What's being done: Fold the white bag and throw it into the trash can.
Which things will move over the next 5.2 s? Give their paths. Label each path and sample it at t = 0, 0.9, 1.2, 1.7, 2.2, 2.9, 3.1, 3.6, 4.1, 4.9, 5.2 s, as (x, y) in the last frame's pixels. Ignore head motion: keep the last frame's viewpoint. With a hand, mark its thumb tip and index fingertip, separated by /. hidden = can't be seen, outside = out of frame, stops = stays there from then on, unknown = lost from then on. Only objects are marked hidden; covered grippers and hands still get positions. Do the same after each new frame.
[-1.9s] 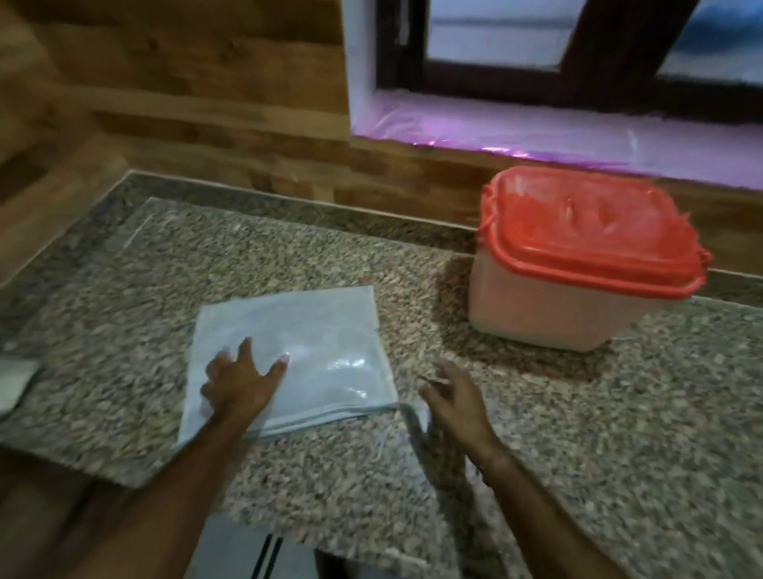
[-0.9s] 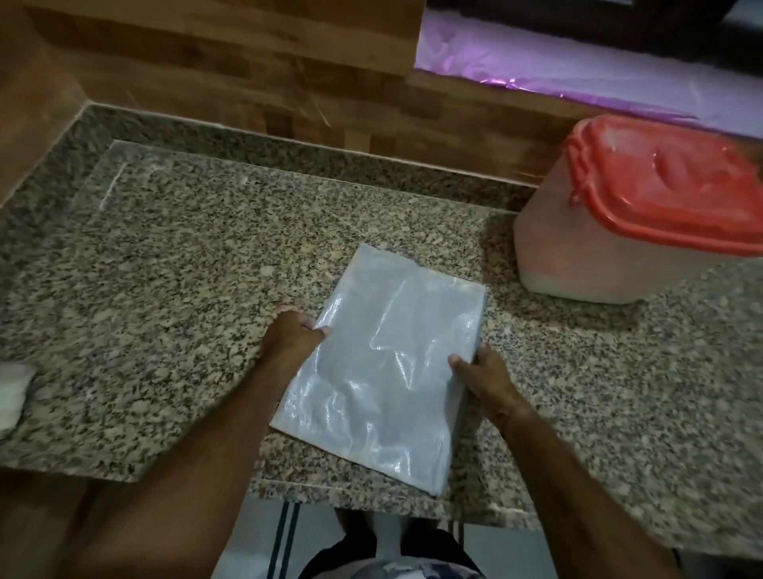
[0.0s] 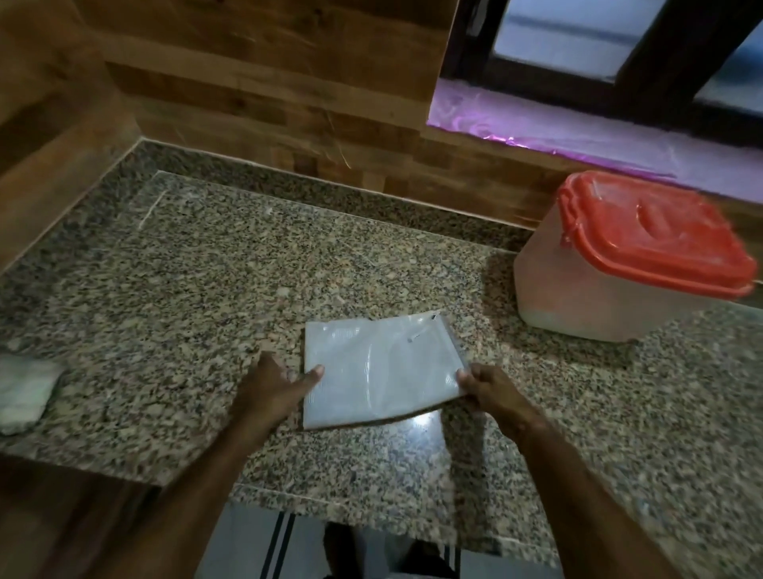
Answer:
white plastic zip bag: (380, 369) (399, 394) (392, 400) (402, 303) (392, 391) (282, 473) outside outside outside outside outside
left hand: (327, 366)/(293, 375) (380, 367)/(360, 371) (368, 380)/(363, 386) (363, 298)/(360, 325) (374, 410)/(336, 382) (258, 574)/(247, 566) outside outside outside outside outside
right hand: (455, 370)/(459, 386) (442, 397)/(432, 389) (439, 402)/(434, 402) (460, 322)/(449, 342) (437, 381)/(448, 388) (332, 486)/(339, 467) outside outside outside outside outside

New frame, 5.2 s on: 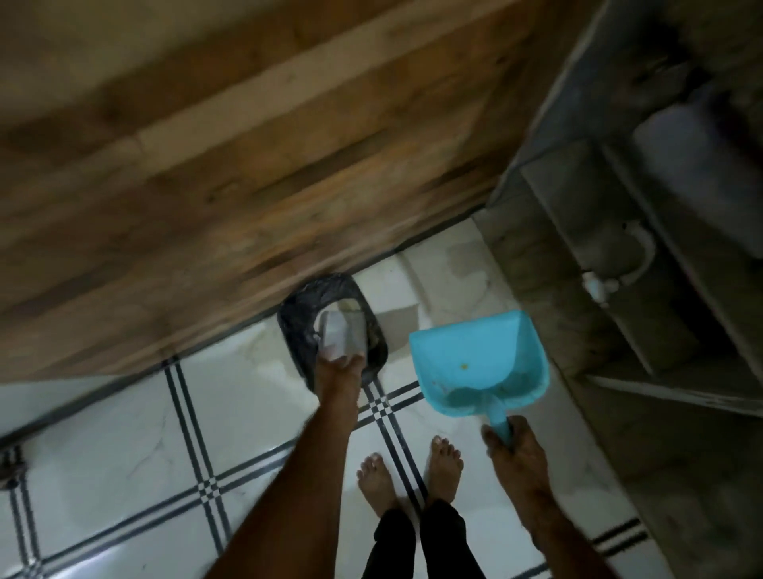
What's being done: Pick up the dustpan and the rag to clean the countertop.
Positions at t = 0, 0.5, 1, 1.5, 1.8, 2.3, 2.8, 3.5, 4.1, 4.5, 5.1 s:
blue plastic dustpan: (479, 365) (756, 427) outside outside outside outside outside outside outside outside outside
left hand: (363, 354)/(341, 350) (748, 349)/(635, 271) outside outside outside outside outside outside outside outside outside
right hand: (483, 432)/(495, 439) outside outside outside outside outside outside outside outside outside outside

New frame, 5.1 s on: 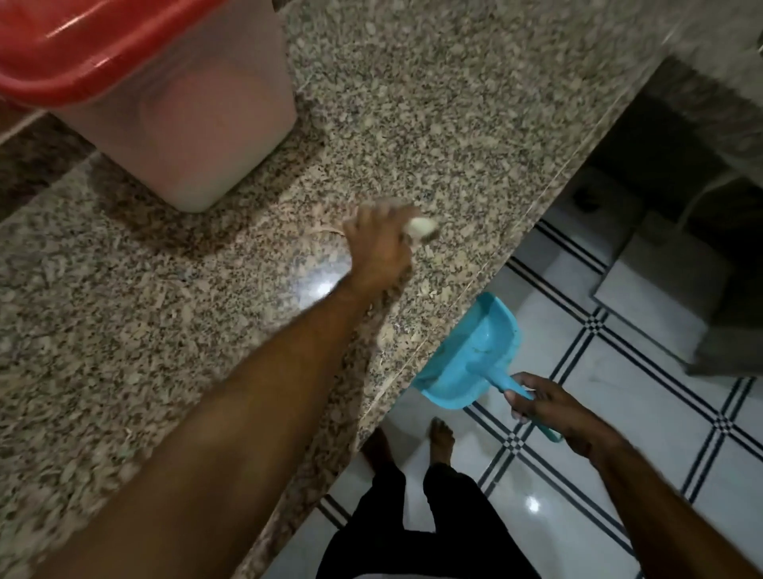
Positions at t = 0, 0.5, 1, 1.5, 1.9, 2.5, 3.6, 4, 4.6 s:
blue plastic dustpan: (472, 353) (502, 310) (523, 289) (470, 367) (452, 410) (454, 400) (460, 410) (467, 411) (462, 423)
small white rag: (415, 227) (455, 188) (517, 200) (390, 378) (326, 378) (318, 422) (413, 360) (423, 383) (416, 334)
left hand: (409, 236)/(415, 217) (448, 203)/(437, 181) (518, 196)/(516, 192) (386, 370)/(393, 364) (312, 391)/(308, 368) (323, 439)/(293, 425) (413, 369)/(398, 361) (416, 405)/(412, 393) (427, 325)/(403, 331)
right hand: (505, 393)/(503, 395) (535, 352)/(530, 355) (559, 332)/(552, 335) (508, 412)/(502, 414) (493, 451)/(486, 451) (503, 429)/(497, 428) (495, 424)/(492, 421) (494, 430)/(486, 425) (505, 437)/(499, 435)

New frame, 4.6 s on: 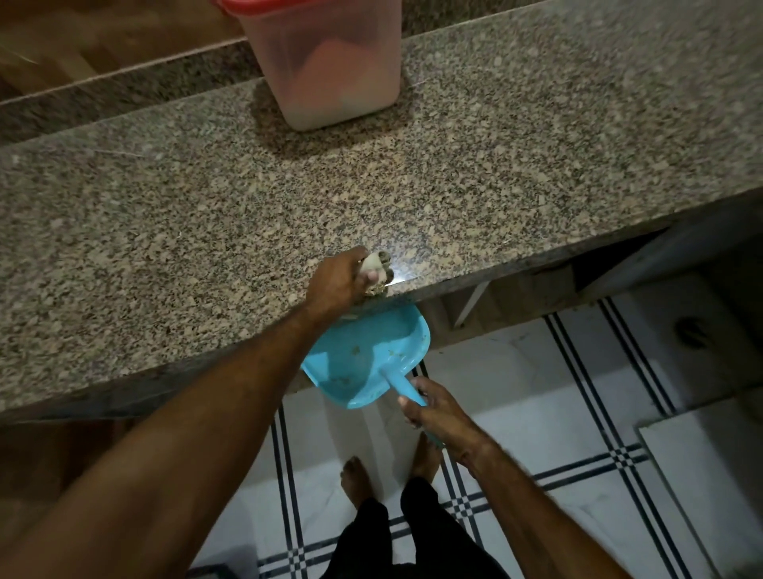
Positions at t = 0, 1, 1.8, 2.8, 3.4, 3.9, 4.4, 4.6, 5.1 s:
blue plastic dustpan: (366, 352) (371, 347) (254, 462) outside outside outside outside hidden hidden
small white rag: (374, 271) (374, 295) (191, 467) outside outside outside outside outside outside
left hand: (382, 264)/(369, 267) (363, 294)/(366, 281) (194, 474)/(184, 475) outside outside outside outside outside outside
right hand: (399, 398)/(398, 395) (400, 388)/(400, 385) (299, 498)/(305, 481) outside outside outside outside outside outside

